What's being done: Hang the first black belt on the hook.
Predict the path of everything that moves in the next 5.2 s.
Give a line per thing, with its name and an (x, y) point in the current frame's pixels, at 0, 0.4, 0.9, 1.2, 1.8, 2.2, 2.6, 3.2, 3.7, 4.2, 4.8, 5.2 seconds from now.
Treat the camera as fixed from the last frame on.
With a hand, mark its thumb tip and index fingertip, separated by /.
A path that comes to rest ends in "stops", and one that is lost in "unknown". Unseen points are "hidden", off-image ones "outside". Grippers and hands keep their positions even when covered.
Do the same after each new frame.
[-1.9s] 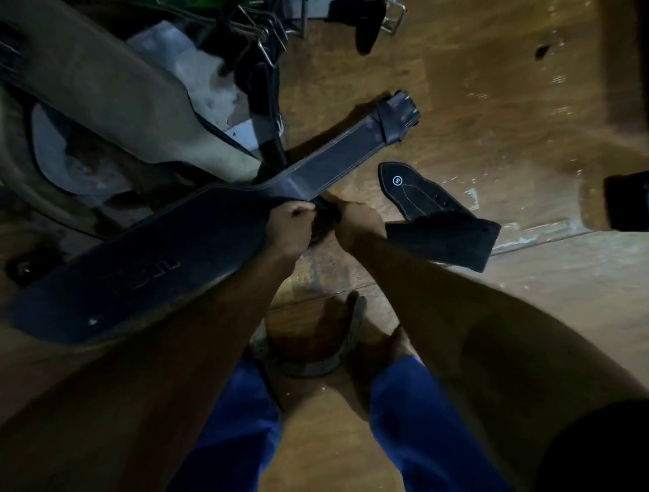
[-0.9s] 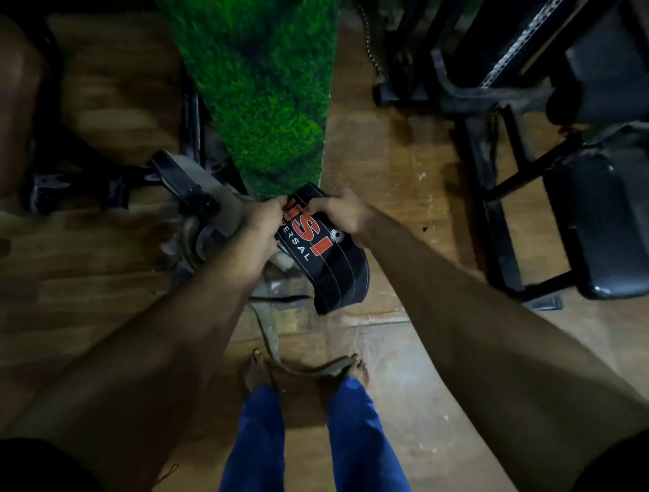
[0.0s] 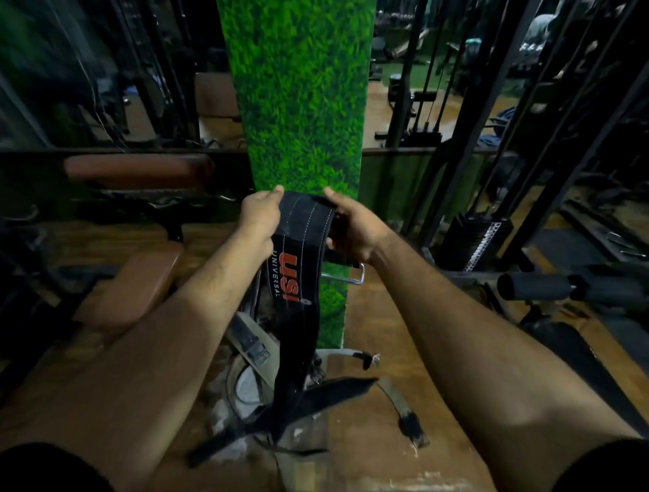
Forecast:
wide black belt with large red USI logo: (297, 279) (258, 238) (261, 213) (278, 161) (289, 89) (298, 96) (283, 124) (303, 119) (282, 110) (251, 99) (248, 102) (240, 130)
left hand: (284, 188)/(291, 198) (242, 149)/(248, 151) (257, 151)/(263, 156) (281, 68)/(286, 95) (266, 98)/(278, 144) outside/(282, 34) (264, 129)/(272, 162) outside outside outside outside outside
right hand: (317, 189)/(310, 207) (304, 189)/(293, 194) (296, 117)/(288, 120) (323, 29)/(312, 37) outside outside outside outside (287, 124)/(287, 129) (261, 123)/(264, 125) (254, 130)/(254, 123) (257, 119)/(259, 132)

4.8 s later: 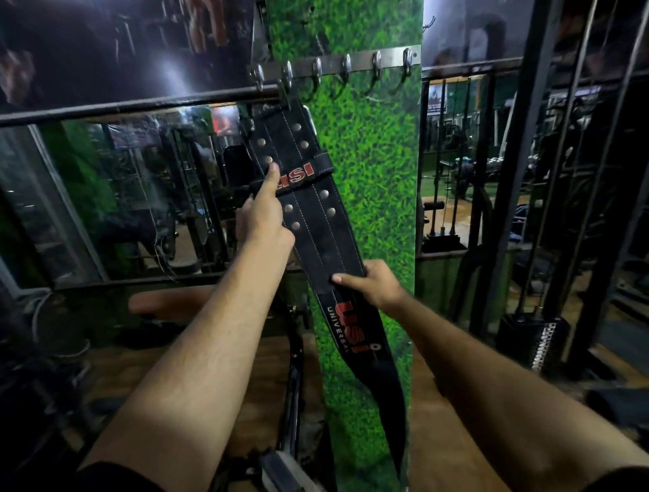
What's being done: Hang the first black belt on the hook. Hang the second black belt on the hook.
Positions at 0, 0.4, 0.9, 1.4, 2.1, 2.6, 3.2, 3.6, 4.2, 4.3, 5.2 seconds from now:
wide black belt with large red USI logo: (333, 264) (337, 283) (351, 308) (384, 291) (398, 238) (392, 250) (390, 253) (385, 265) (394, 297) (394, 303) (403, 398)
left hand: (280, 163)/(283, 182) (278, 179)/(284, 191) (348, 194)/(340, 196) (383, 117)/(388, 139) (395, 76)/(401, 89) (394, 145)/(404, 156) (400, 264)/(396, 276) (391, 305)/(390, 309) (396, 369)/(391, 376) (394, 393)/(387, 401) outside
right hand: (335, 284)/(334, 277) (340, 276)/(339, 285) (367, 165)/(369, 174) (425, 137)/(415, 146) (427, 83)/(426, 92) (424, 147)/(416, 155) (408, 264)/(408, 266) (403, 303)/(405, 311) (411, 373)/(421, 373) (416, 392)/(429, 394) outside

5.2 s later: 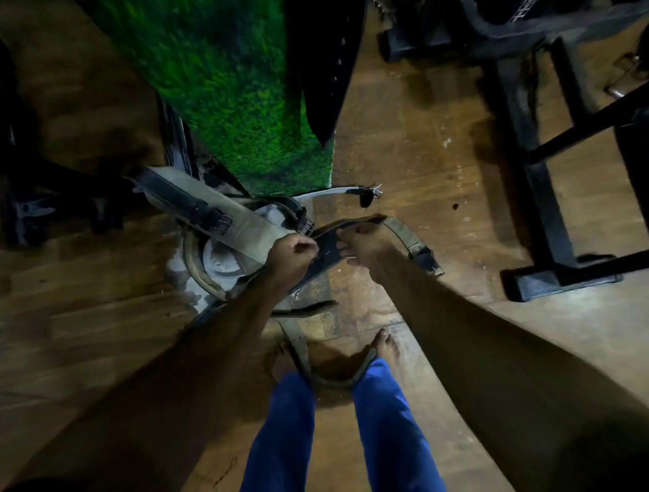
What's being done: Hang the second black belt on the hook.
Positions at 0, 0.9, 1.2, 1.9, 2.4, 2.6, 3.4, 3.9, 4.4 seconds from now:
black stitched belt with small red emblem: (299, 198) (292, 199) (293, 205) (307, 200) (309, 141) (301, 148) hidden hidden hidden
left hand: (317, 250)/(320, 249) (312, 201)/(309, 194) (311, 205)/(311, 204) (309, 203)/(309, 194) (304, 135)/(319, 132) (315, 55)/(331, 50) unknown
right hand: (340, 233)/(340, 238) (326, 203)/(326, 207) (323, 201)/(324, 209) (329, 191)/(333, 196) (362, 134)/(364, 139) (391, 41)/(394, 66) unknown

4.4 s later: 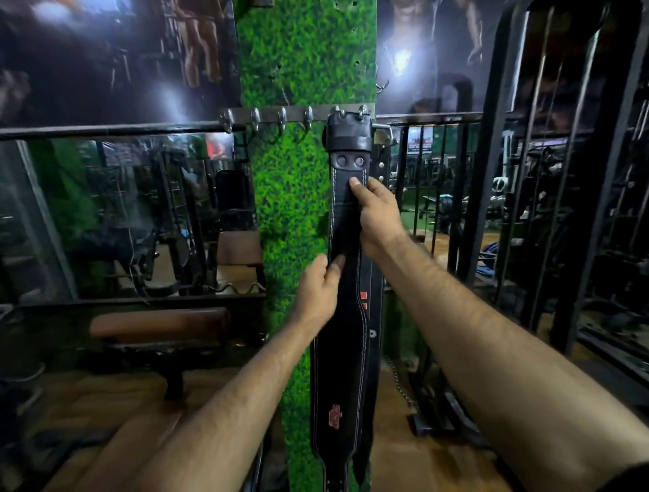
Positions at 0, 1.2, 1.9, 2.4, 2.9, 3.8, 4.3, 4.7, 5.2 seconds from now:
black stitched belt with small red emblem: (341, 325) (309, 308) (276, 322) (265, 321) (260, 324) (341, 299) (350, 281) (336, 278) (324, 282)
left hand: (341, 260)/(331, 278) (294, 263)/(290, 254) (246, 198)/(255, 206) (227, 189)/(241, 198) (246, 202)/(251, 199) (305, 151)/(317, 157) (320, 144)/(325, 147) (322, 127)/(324, 138) (324, 145)/(330, 153)
right hand: (349, 186)/(344, 187) (304, 169)/(298, 172) (265, 315)/(271, 315) (248, 323)/(255, 314) (274, 200)/(273, 206) (317, 164)/(325, 174) (336, 146)/(341, 143) (341, 135)/(348, 133) (338, 162)/(350, 152)

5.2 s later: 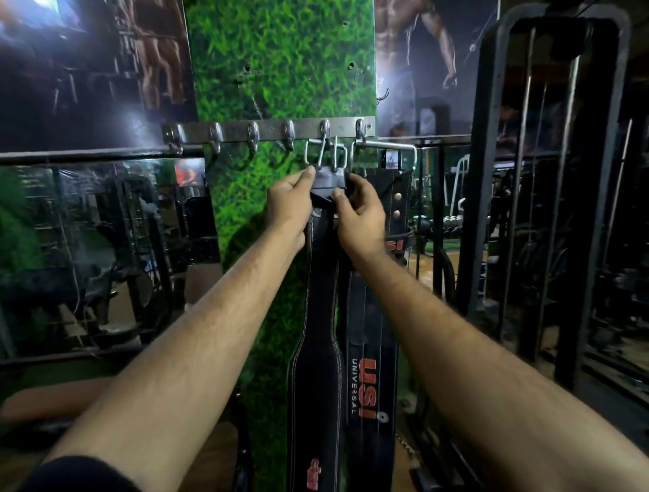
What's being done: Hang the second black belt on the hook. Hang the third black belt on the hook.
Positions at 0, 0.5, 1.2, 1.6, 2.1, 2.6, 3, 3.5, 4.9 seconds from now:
black stitched belt with small red emblem: (317, 350) (340, 362) (333, 391) (329, 447) (330, 241) stops
left hand: (312, 169)/(321, 181) (332, 285)/(334, 287) (335, 482)/(337, 476) outside outside outside outside outside outside
right hand: (333, 193)/(348, 179) (330, 292)/(340, 310) outside/(336, 480) outside outside outside outside outside outside

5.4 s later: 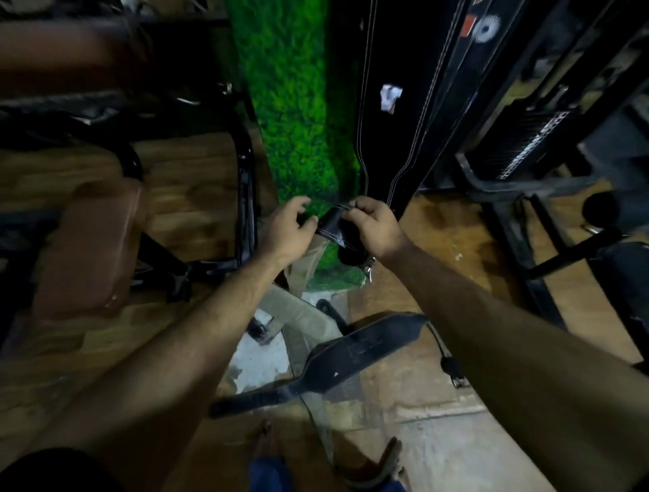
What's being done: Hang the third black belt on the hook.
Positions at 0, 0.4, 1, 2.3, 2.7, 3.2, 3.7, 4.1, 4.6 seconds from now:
black Iron Blast belt: (316, 241) (332, 277) (374, 291) (443, 55) (485, 28) (437, 26) outside outside outside
left hand: (315, 217)/(313, 207) (350, 202)/(359, 200) (414, 84)/(436, 80) unknown
right hand: (343, 215)/(347, 223) (366, 181)/(368, 199) (463, 54)/(407, 102) unknown

